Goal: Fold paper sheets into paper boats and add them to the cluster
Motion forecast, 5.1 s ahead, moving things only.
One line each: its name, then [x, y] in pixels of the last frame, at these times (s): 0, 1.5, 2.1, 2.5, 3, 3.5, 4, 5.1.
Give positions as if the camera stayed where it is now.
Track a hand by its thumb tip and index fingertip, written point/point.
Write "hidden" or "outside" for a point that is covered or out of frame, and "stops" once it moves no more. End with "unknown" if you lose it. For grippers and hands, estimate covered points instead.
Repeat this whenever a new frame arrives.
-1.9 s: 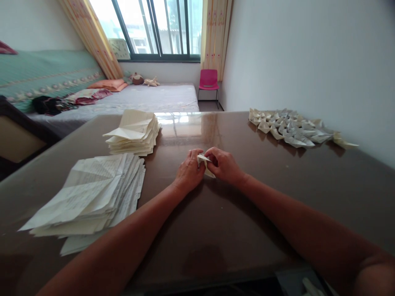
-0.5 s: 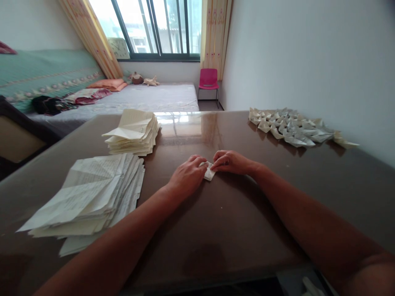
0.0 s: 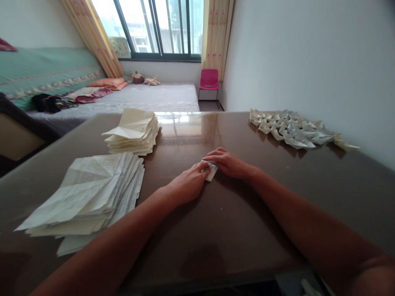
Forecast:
left hand: [205, 179]/[213, 173] [202, 182]/[212, 181] [207, 180]/[210, 179] unknown
right hand: [214, 162]/[203, 160] [226, 165]/[210, 166] [215, 178]/[205, 168] [216, 175]/[208, 170] [214, 172]/[208, 170] [214, 167]/[211, 168] [208, 163]/[210, 167] [209, 165]/[211, 165]

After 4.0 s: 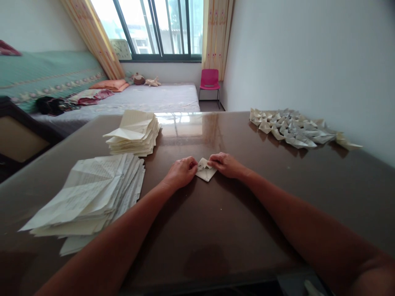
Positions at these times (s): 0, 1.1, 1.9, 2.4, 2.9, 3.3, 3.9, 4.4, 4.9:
folded paper sheet: [206, 170] [207, 171] [208, 171] [211, 171] [213, 170] [207, 170] [207, 174] [206, 161] [209, 169]
left hand: [197, 167]/[197, 168] [201, 165]/[201, 164] [205, 170]/[205, 169] [204, 177]/[208, 173] [208, 177]/[218, 170] [200, 166]/[205, 162] [204, 169]/[204, 160] [203, 164]/[202, 161] [203, 173]/[206, 175]
right hand: [208, 164]/[210, 167] [210, 166]/[211, 165] [210, 165]/[211, 163] [216, 168]/[215, 166] [214, 161]/[211, 161] [213, 170]/[215, 167] [210, 169]/[207, 164] [209, 165]/[209, 161] [218, 173]/[215, 171]

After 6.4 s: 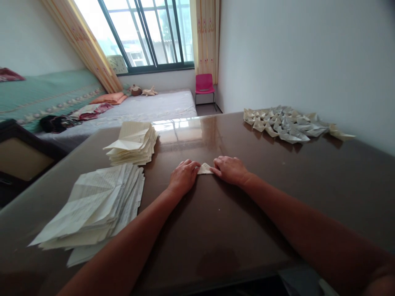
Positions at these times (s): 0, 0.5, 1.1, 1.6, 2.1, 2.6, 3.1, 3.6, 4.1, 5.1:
left hand: [199, 168]/[201, 168] [199, 171]/[206, 165] [200, 177]/[207, 172] [200, 176]/[206, 173] [198, 173]/[200, 171] [197, 171]/[201, 167] [193, 169]/[199, 157] [198, 168]/[202, 160] [203, 171]/[204, 170] [199, 169]/[203, 165]
right hand: [211, 168]/[217, 170] [212, 169]/[218, 169] [213, 170]/[204, 169] [209, 172]/[206, 162] [211, 170]/[210, 164] [213, 165]/[208, 162] [210, 161]/[210, 164] [209, 163]/[207, 158] [209, 163]/[206, 159] [209, 167]/[204, 166]

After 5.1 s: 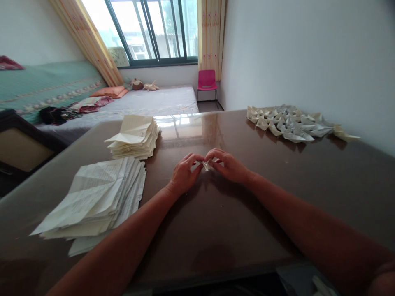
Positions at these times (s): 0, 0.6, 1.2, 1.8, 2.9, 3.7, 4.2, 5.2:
left hand: [202, 165]/[205, 161] [205, 163]/[203, 159] [209, 164]/[203, 166] [206, 161]/[201, 163] [192, 166]/[197, 155] [208, 163]/[206, 154] [207, 162]/[207, 152] [204, 168]/[205, 159]
right hand: [212, 163]/[207, 162] [209, 160]/[209, 162] [209, 160]/[209, 163] [209, 163]/[214, 168] [214, 159]/[209, 151] [209, 155]/[209, 156] [209, 154]/[209, 153] [210, 166]/[210, 163]

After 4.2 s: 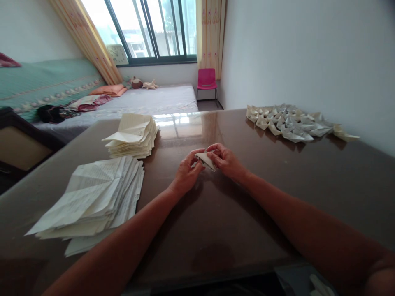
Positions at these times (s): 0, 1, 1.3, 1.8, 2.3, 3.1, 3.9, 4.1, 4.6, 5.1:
folded paper sheet: [206, 160] [205, 162] [206, 168] [205, 169] [206, 169] [203, 168] [205, 169] stops
left hand: [206, 161]/[206, 152] [202, 167]/[204, 158] [198, 168]/[200, 165] [199, 173]/[205, 174] [209, 174]/[206, 171] [205, 183]/[206, 175] [198, 177]/[203, 172] [198, 174]/[204, 169] [204, 177]/[205, 167] [205, 175]/[204, 173]
right hand: [208, 153]/[207, 153] [209, 165]/[209, 162] [212, 165]/[209, 164] [213, 170]/[210, 172] [208, 171]/[204, 164] [211, 176]/[204, 170] [214, 183]/[206, 177] [214, 182]/[206, 178] [216, 170]/[209, 173] [207, 174]/[206, 162]

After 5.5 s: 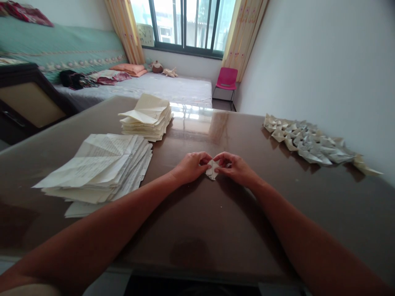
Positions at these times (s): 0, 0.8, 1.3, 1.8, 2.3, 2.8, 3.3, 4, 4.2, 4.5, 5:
folded paper sheet: [212, 169] [212, 165] [212, 166] [213, 162] [212, 156] [217, 161] [215, 159] [216, 161] [217, 164] [217, 169] [217, 160]
left hand: [210, 167]/[213, 162] [213, 162]/[212, 163] [212, 162]/[212, 163] [206, 155]/[205, 156] [201, 150]/[197, 150] [205, 156]/[203, 157] [207, 154]/[204, 156] [217, 165]/[214, 162] [217, 167]/[214, 165] [219, 170]/[215, 171] [213, 166]/[211, 166]
right hand: [215, 170]/[214, 162] [217, 162]/[215, 162] [217, 162]/[217, 164] [223, 158]/[222, 159] [227, 157]/[230, 158] [220, 171]/[219, 154] [221, 167]/[224, 166] [223, 161]/[224, 164] [221, 171]/[218, 165] [222, 176]/[219, 174] [223, 169]/[224, 167]

